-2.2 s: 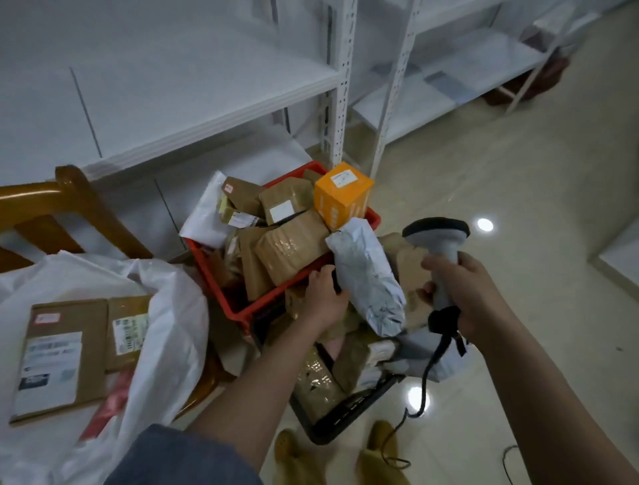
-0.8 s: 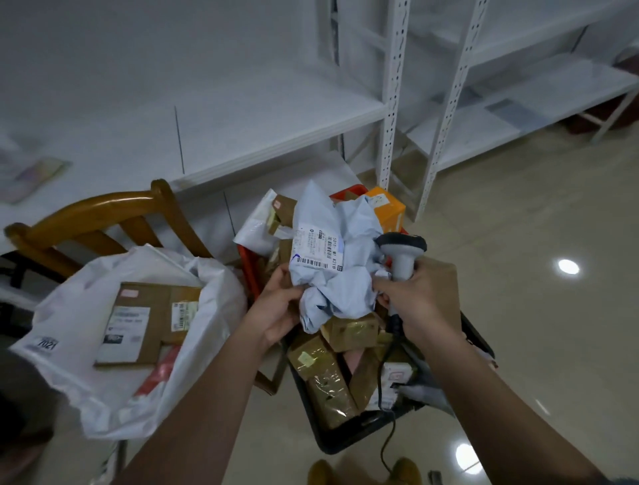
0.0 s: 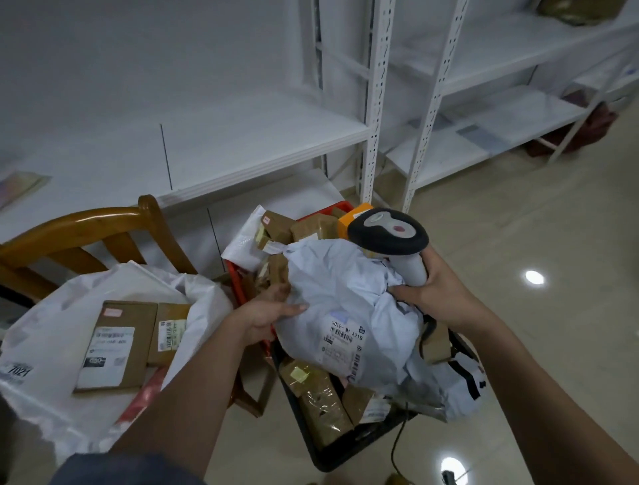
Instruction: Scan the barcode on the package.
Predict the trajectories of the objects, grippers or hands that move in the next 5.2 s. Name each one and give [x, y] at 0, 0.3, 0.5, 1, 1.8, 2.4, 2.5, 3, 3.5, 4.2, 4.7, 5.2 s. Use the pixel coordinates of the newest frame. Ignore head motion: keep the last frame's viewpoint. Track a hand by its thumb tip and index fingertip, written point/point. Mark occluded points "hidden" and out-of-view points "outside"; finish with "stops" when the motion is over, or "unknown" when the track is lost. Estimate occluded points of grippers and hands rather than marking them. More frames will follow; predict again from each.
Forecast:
gray handheld barcode scanner: [397, 245] [429, 244] [439, 251] [397, 308] [399, 297] [408, 288] [406, 285] [350, 287] [222, 294] [233, 303] [381, 305] [526, 331]
pale blue plastic mailer: [344, 310] [346, 307] [337, 286] [314, 299] [311, 283] [306, 281] [303, 281] [267, 286] [159, 288] [155, 313] [119, 316] [119, 316]
brown cardboard box with white label: [435, 342] [435, 342] [435, 342] [435, 342] [435, 342] [435, 342] [435, 342] [435, 342] [435, 342] [435, 342] [435, 342] [465, 305]
left hand: [312, 307]/[295, 285] [295, 293]/[290, 287] [283, 282]/[277, 280] [303, 327]/[283, 308] [292, 311]/[288, 292] [293, 309]/[283, 292] [292, 310]/[283, 292] [246, 326]/[234, 310] [66, 338]/[46, 332] [145, 350]/[121, 316] [281, 324]/[279, 298] [428, 321]/[423, 283]
right hand: [386, 288]/[393, 234] [411, 277]/[427, 246] [416, 277]/[437, 255] [387, 317]/[386, 313] [397, 287]/[391, 299] [405, 276]/[397, 297] [404, 274]/[396, 294] [346, 277]/[338, 294] [212, 288]/[220, 300] [226, 295]/[229, 310] [379, 296]/[374, 304] [515, 327]/[512, 332]

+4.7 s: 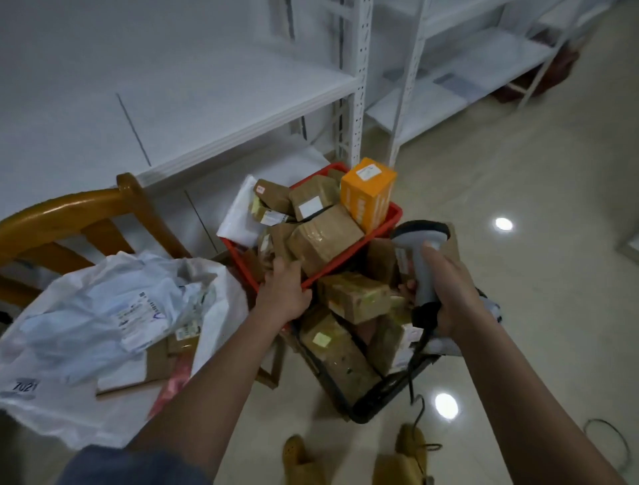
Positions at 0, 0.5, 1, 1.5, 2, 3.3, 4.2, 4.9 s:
gray handheld barcode scanner: [422, 252] [558, 259] [531, 260] [461, 269] [509, 248] [478, 234] [455, 238] [477, 226]
brown cardboard box with white label: [444, 255] [428, 263] [417, 276] [400, 281] [405, 244] [392, 211] [386, 260] [355, 230]
left hand: [312, 289]/[304, 264] [454, 266]/[444, 230] [442, 250]/[418, 236] [408, 246]/[385, 256] [400, 234]/[387, 236] [379, 265]/[408, 199] [372, 267]/[383, 182] [361, 252]/[329, 191]
right hand: [421, 243]/[411, 253] [547, 257]/[543, 263] [515, 261]/[520, 264] [450, 274]/[455, 271] [496, 236]/[495, 250] [468, 207]/[454, 236] [449, 301]/[455, 223] [479, 219]/[459, 231]

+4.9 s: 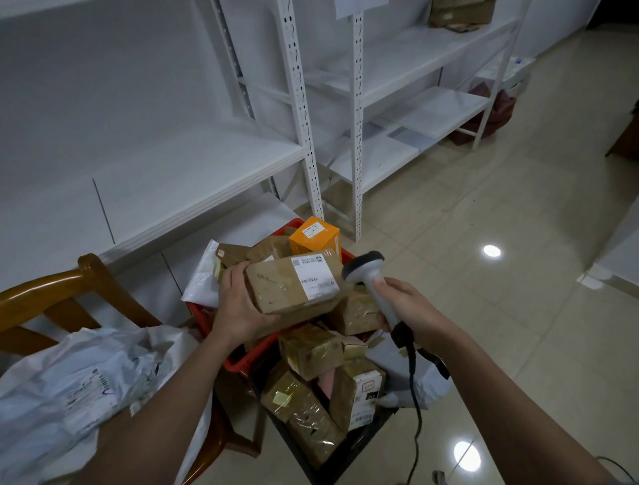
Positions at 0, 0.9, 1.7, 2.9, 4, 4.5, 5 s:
gray handheld barcode scanner: [372, 282] [367, 258] [352, 260] [159, 357] [203, 328] [208, 354] [181, 339]
brown cardboard box with white label: [295, 288] [275, 285] [273, 297] outside [55, 374] [48, 379] [43, 384]
large white woven sack: [100, 405] [100, 405] [100, 405] [100, 405] [113, 438] [112, 444] [93, 442]
left hand: [284, 313]/[251, 260] [272, 319]/[224, 274] [270, 332]/[219, 289] [21, 412]/[11, 388] [104, 400]/[103, 376] [104, 404]/[99, 378] [109, 393]/[114, 370]
right hand: [370, 277]/[362, 288] [367, 253]/[358, 270] [356, 254]/[346, 273] [131, 386]/[154, 371] [182, 354]/[207, 332] [189, 376]/[214, 355] [159, 364]/[185, 339]

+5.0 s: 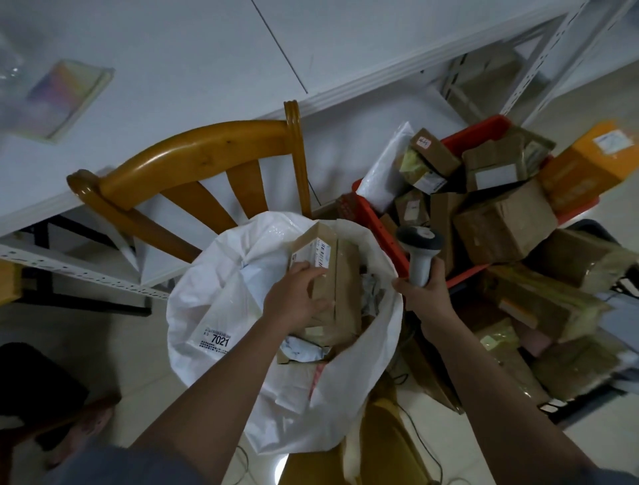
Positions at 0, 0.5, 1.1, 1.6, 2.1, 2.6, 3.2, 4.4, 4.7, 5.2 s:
gray handheld barcode scanner: [420, 254] [399, 258] [429, 220] [435, 187] [420, 212] [403, 217] [400, 212] [397, 217] [423, 172] [414, 164]
brown cardboard box with white label: [326, 285] [318, 253] stops
large white woven sack: [285, 330] [284, 333] [285, 323] [287, 310] [292, 327] [303, 323] [320, 327] [300, 339] [290, 312] [290, 302]
left hand: [333, 295]/[327, 267] [165, 301]/[148, 295] [168, 290]/[157, 293] [137, 254]/[140, 252] [203, 237]/[207, 256] [238, 256]/[232, 261] [267, 256]/[262, 265] [215, 266]/[208, 257] [174, 239]/[170, 232] [138, 221]/[131, 212]
right hand: [391, 278]/[418, 253] [375, 269]/[400, 260] [396, 254]/[426, 229] [399, 220]/[432, 188] [391, 238]/[415, 219] [387, 237]/[400, 224] [385, 242]/[396, 225] [376, 246]/[391, 228] [391, 208]/[406, 186] [389, 194]/[407, 177]

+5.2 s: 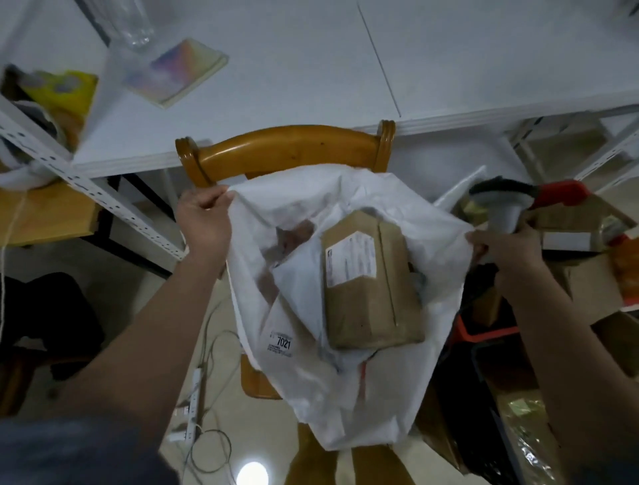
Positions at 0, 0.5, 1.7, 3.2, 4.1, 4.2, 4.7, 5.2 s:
gray handheld barcode scanner: [503, 207] [498, 237] [461, 400] [488, 293] [494, 256] [502, 246] [558, 210] [523, 249]
large white woven sack: [347, 305] [344, 310] [378, 321] [344, 346] [349, 322] [345, 318] [338, 294] [335, 310]
left hand: [233, 193]/[230, 184] [263, 260]/[218, 235] [289, 416]/[279, 399] [252, 296]/[228, 260] [301, 225]/[301, 220] [295, 219]/[301, 217] [254, 164]/[260, 156] [250, 200]/[253, 187]
right hand: [470, 229]/[490, 218] [459, 248]/[477, 246] [431, 396]/[440, 401] [443, 314]/[464, 319] [461, 275]/[486, 269] [467, 266]/[490, 257] [495, 230]/[527, 223] [472, 264]/[497, 263]

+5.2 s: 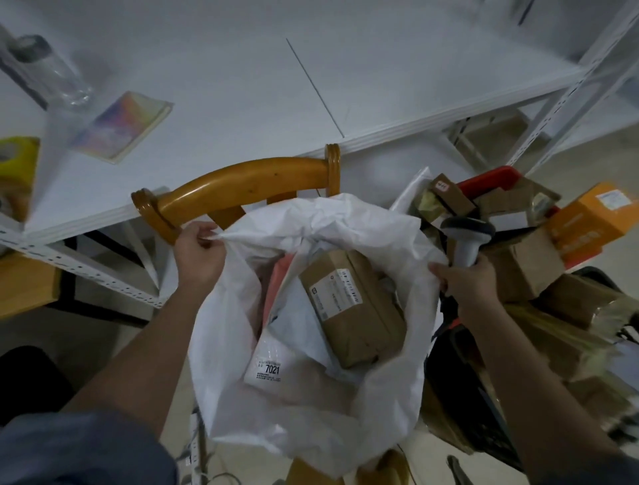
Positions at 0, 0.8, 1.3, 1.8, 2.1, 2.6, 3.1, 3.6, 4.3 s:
gray handheld barcode scanner: [466, 241] [498, 230] [484, 229] [475, 289] [472, 316] [471, 253] [479, 218] [505, 200] [518, 277]
large white woven sack: [315, 330] [309, 313] [301, 313] [312, 335] [323, 347] [314, 321] [312, 341] [322, 339] [335, 346]
left hand: [215, 241]/[216, 228] [270, 174]/[279, 169] [237, 174]/[243, 166] [253, 243]/[225, 209] [232, 355]/[186, 333] [199, 375]/[196, 366] [155, 330]/[159, 330] [170, 297]/[168, 300] [283, 316]/[273, 281]
right hand: [428, 262]/[449, 257] [448, 246]/[475, 245] [436, 244]/[461, 243] [433, 294]/[459, 294] [433, 333]/[461, 320] [431, 276]/[448, 265] [430, 250]/[456, 235] [447, 229]/[477, 215] [474, 294]/[511, 291]

